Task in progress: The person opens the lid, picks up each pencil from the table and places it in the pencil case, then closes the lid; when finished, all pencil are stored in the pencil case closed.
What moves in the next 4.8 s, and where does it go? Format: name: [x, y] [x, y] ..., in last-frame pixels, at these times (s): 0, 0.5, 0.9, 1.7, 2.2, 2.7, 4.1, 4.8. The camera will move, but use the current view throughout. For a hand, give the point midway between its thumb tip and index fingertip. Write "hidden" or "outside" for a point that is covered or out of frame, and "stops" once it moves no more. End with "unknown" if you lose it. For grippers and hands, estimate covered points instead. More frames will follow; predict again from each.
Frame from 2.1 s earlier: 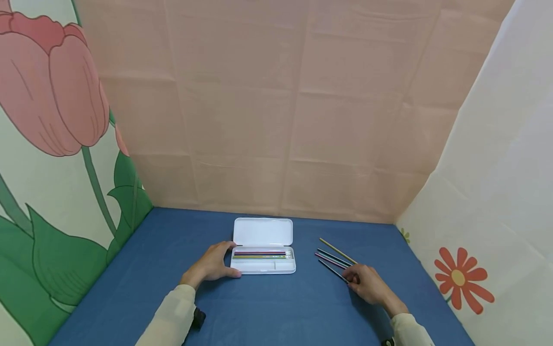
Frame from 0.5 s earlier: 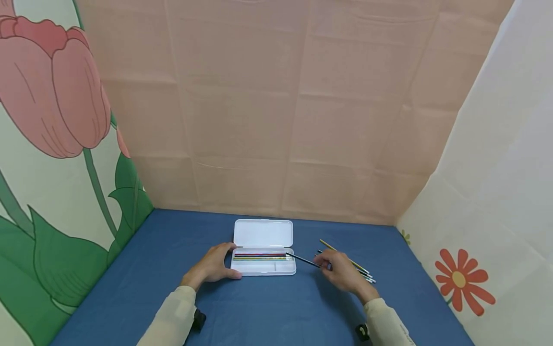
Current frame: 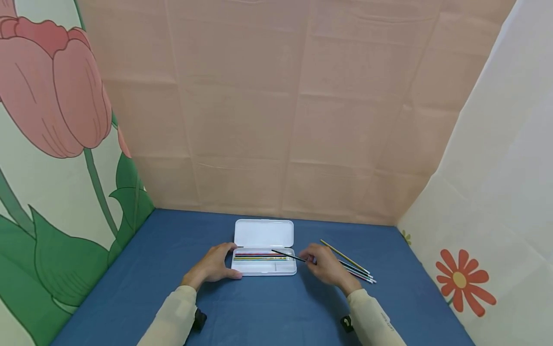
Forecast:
black pencil: [299, 259] [285, 256] [275, 254] [263, 252] stops
right hand: [300, 261] [286, 258] [276, 254] [265, 253] [263, 252] [263, 252] [281, 252] [309, 257]

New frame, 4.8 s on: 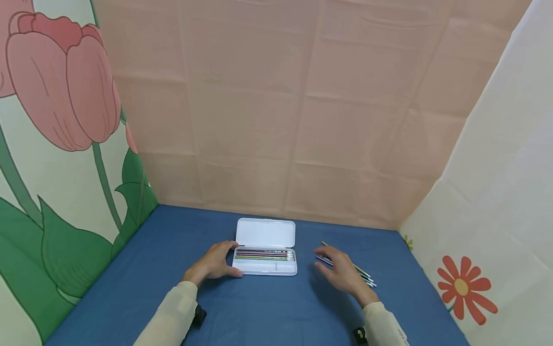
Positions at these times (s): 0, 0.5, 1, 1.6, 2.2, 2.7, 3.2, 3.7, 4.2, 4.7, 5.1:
red pencil: [345, 271] [345, 271] [345, 271] [345, 275] [343, 279] [341, 275] [331, 271] [314, 266] [295, 259] [277, 254] [269, 253]
right hand: [311, 258] [331, 264] [341, 272] [342, 278] [343, 282] [341, 279] [331, 274] [315, 270] [296, 262] [279, 256] [273, 255]

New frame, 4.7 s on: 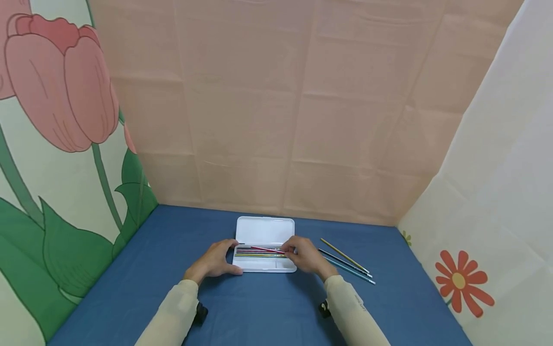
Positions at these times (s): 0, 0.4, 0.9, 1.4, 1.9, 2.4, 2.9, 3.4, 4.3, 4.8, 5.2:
red pencil: [276, 251] [268, 250] [263, 252] stops
right hand: [279, 253] [272, 252] [268, 255] [265, 255] [265, 256] [266, 253] [274, 253] [286, 253] [310, 259] [326, 261] [338, 268]

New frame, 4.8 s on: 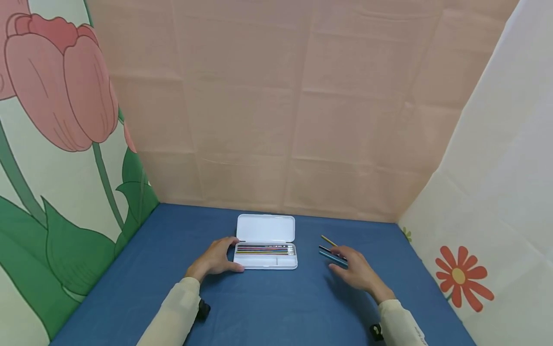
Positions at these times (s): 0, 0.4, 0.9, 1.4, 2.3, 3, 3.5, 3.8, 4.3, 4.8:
light blue pencil: [340, 261] [340, 261] [347, 267] [347, 273] [345, 275] [329, 265] [311, 258] [301, 255] [283, 251] [270, 247]
right hand: [327, 258] [338, 264] [343, 270] [344, 274] [343, 273] [327, 264] [310, 259] [301, 257] [285, 252] [274, 249]

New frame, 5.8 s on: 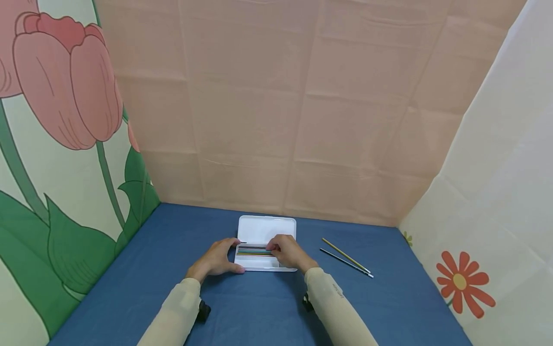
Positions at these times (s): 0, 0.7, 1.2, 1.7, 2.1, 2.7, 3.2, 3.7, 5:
dark green pencil: [347, 262] [347, 262] [347, 262] [347, 262] [347, 262] [347, 262] [347, 262] [347, 262] [350, 276]
right hand: [266, 251] [265, 252] [266, 252] [273, 251] [282, 252] [300, 253] [319, 256] [336, 259] [344, 270]

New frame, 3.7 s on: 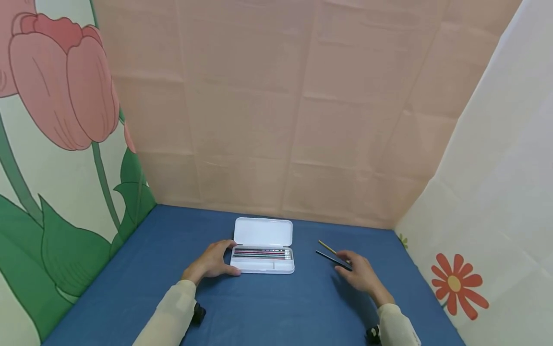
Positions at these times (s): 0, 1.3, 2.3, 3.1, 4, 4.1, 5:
dark green pencil: [341, 264] [343, 271] [343, 272] [319, 258] [281, 253] [277, 252] [261, 250]
right hand: [332, 261] [340, 272] [342, 272] [318, 261] [284, 254] [281, 254] [266, 252]

